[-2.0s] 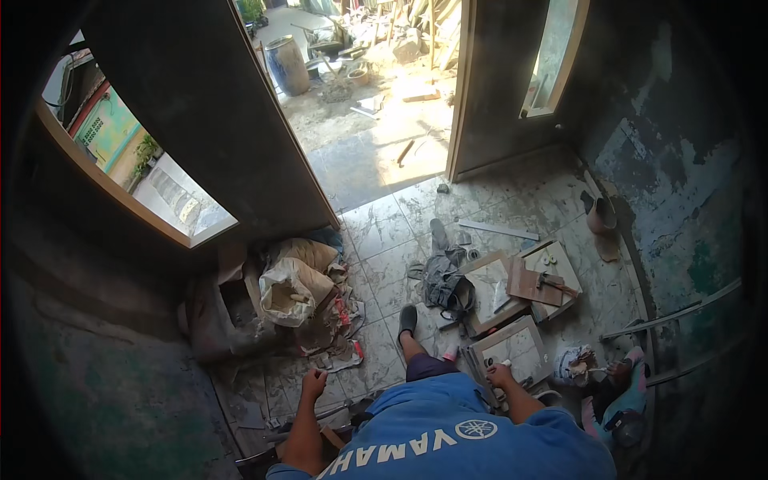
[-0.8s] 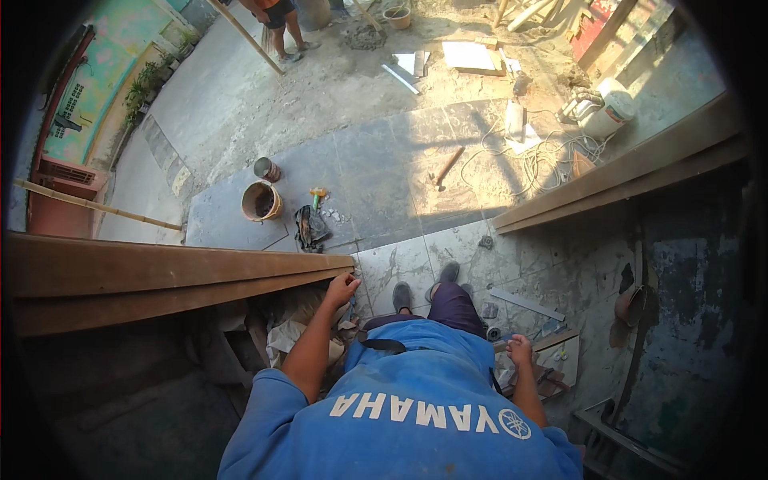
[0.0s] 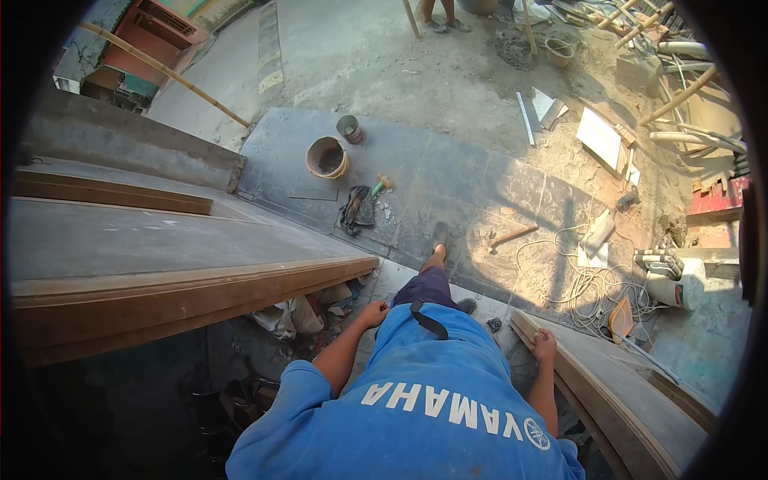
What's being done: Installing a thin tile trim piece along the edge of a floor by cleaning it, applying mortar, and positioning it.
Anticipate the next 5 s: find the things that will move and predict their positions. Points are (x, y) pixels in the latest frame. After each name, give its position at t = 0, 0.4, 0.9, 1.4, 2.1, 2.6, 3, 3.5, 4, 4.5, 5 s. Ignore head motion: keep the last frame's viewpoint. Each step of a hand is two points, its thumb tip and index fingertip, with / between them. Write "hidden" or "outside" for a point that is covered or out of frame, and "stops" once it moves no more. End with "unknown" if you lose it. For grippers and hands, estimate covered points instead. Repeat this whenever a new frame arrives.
left hand: (391, 311)/(386, 310) (414, 235)/(408, 240) (429, 253)/(429, 261) (518, 228)/(514, 231) (508, 225)/(508, 228) (552, 229)/(549, 232) (585, 207)/(586, 209) (571, 219)/(571, 218) (556, 209)/(557, 210) (561, 190)/(562, 189) (571, 169)/(571, 176)
right hand: (535, 335)/(537, 329) (550, 265)/(552, 262) (527, 131)/(525, 129) (471, 85)/(468, 85) (505, 85)/(502, 84) (477, 98)/(471, 99) (482, 96)/(476, 97) (494, 132)/(486, 132) (502, 148)/(496, 148) (432, 182)/(428, 184) (486, 235)/(482, 240)

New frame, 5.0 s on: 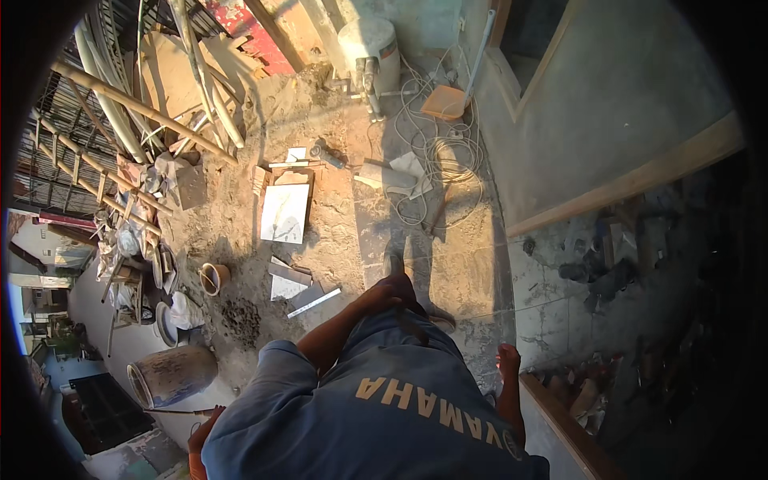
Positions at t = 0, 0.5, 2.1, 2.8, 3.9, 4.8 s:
left hand: (397, 305)/(401, 298) (312, 281)/(310, 286) (256, 372)/(255, 375) (249, 399)/(250, 399) (234, 469)/(235, 468) (157, 411)/(158, 411)
right hand: (498, 347)/(500, 345) (476, 261)/(476, 259) (212, 278)/(212, 276) (164, 390)/(164, 389) (183, 442)/(184, 441) (161, 392)/(162, 388)

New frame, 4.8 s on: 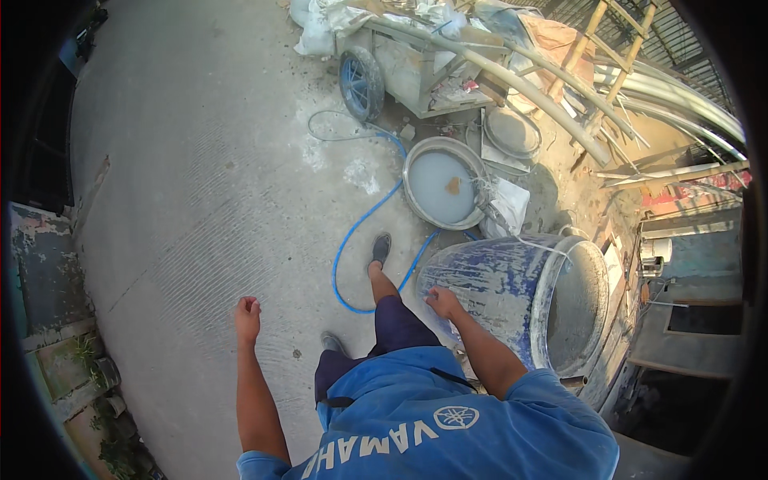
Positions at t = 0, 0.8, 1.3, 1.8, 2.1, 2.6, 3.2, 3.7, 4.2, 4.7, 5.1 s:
thin brown tile trim strip: hidden hidden hidden hidden (443, 177) (444, 173) (370, 121) (394, 160) (498, 184) (532, 380) outside
left hand: (256, 307)/(255, 306) (335, 258)/(318, 246) (345, 243)/(330, 235) (346, 245)/(333, 239) (345, 246)/(333, 240) (338, 247)/(328, 240) (336, 135)/(336, 126) (396, 120)/(399, 111) (509, 120)/(516, 111) (561, 347)/(576, 333) (518, 475)/(527, 468)
right hand: (424, 300)/(429, 292) (428, 200)/(434, 200) (438, 210)/(441, 213) (439, 209)/(442, 209) (433, 188)/(434, 190) (442, 185)/(446, 186) (374, 132)/(383, 123) (389, 191)/(399, 186) (430, 344)/(432, 343) (368, 476)/outside (356, 471)/(352, 477)

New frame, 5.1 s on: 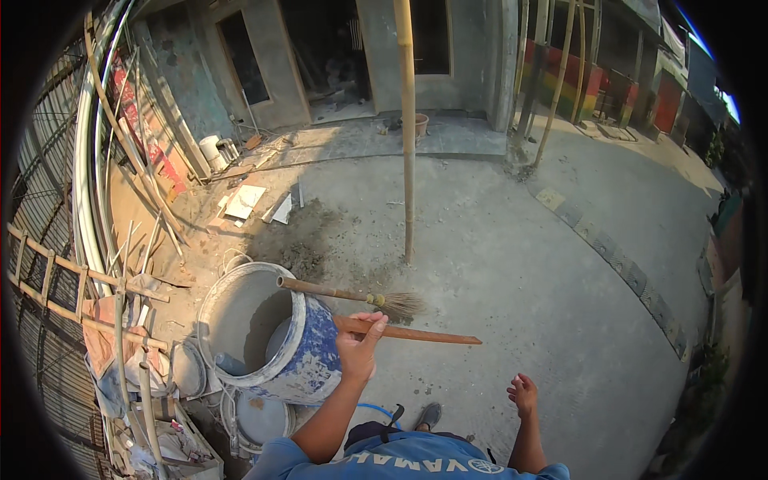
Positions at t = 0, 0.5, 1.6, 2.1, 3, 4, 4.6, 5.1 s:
thin brown tile trim strip: (402, 332) (486, 243) (463, 133) (416, 122) (374, 154) (315, 95) (318, 93) (328, 123)
left hand: (379, 324)/(367, 317) (450, 222)/(445, 222) (448, 124)/(440, 118) (411, 123)/(404, 119) (364, 132)/(358, 138) (292, 99)/(291, 101) (302, 96)/(300, 98) (314, 125)/(312, 125)
right hand: (511, 380)/(524, 369) (555, 258)/(555, 255) (547, 225)/(555, 227) (462, 172)/(463, 172) (383, 168)/(381, 170) (336, 92)/(337, 92) (338, 89)/(339, 90) (345, 120)/(346, 121)

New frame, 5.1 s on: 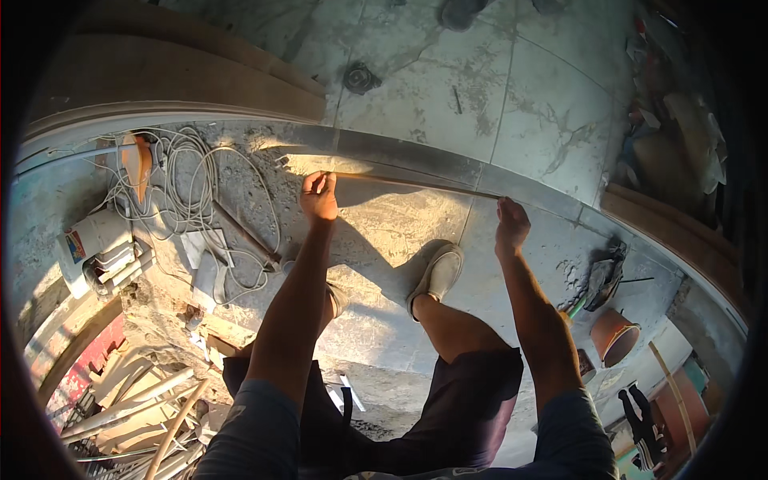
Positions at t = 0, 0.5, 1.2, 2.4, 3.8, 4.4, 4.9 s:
thin brown tile trim strip: (414, 184) (410, 144) (413, 143) (412, 148) stops
left hand: (332, 176)/(324, 174) (344, 135)/(337, 130) (337, 132)/(331, 126) (350, 138)/(337, 133) (349, 138)/(336, 132) (348, 138)/(335, 131) (380, 140)/(334, 125)
right hand: (502, 202)/(503, 199) (484, 170)/(488, 168) (481, 163)/(486, 166) (479, 167)/(487, 170) (477, 166)/(486, 170) (470, 165)/(486, 169) (467, 164)/(496, 166)

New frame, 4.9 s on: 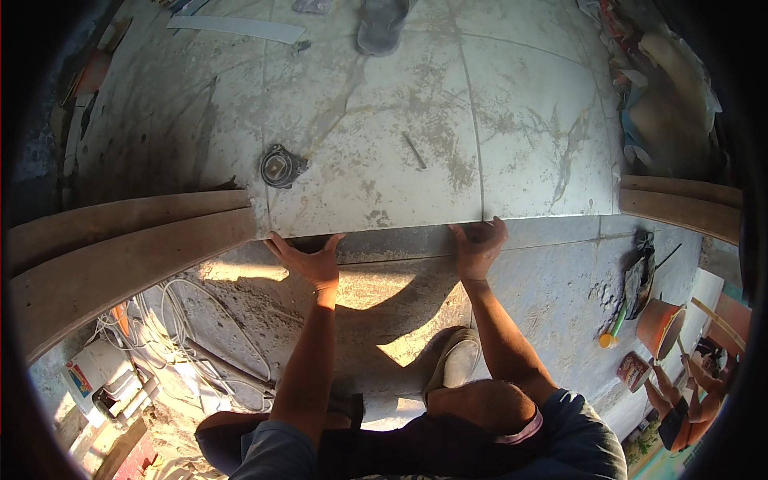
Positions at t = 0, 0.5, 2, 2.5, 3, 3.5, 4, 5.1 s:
thin brown tile trim strip: (384, 229) (381, 231) (382, 229) (380, 227) (379, 227) (378, 224) (383, 257) (395, 251)
left hand: (336, 233)/(271, 235) (339, 234)/(280, 227) (345, 232)/(282, 218) (345, 231)/(281, 223) (339, 228)/(272, 229) (337, 228)/(269, 229) (322, 249)/(293, 249) (359, 213)/(381, 213)
right hand: (453, 226)/(490, 216) (458, 228)/(483, 208) (454, 223)/(484, 205) (457, 223)/(492, 209) (454, 222)/(486, 210) (455, 219)/(487, 205) (474, 245)/(492, 235) (470, 251)/(490, 242)

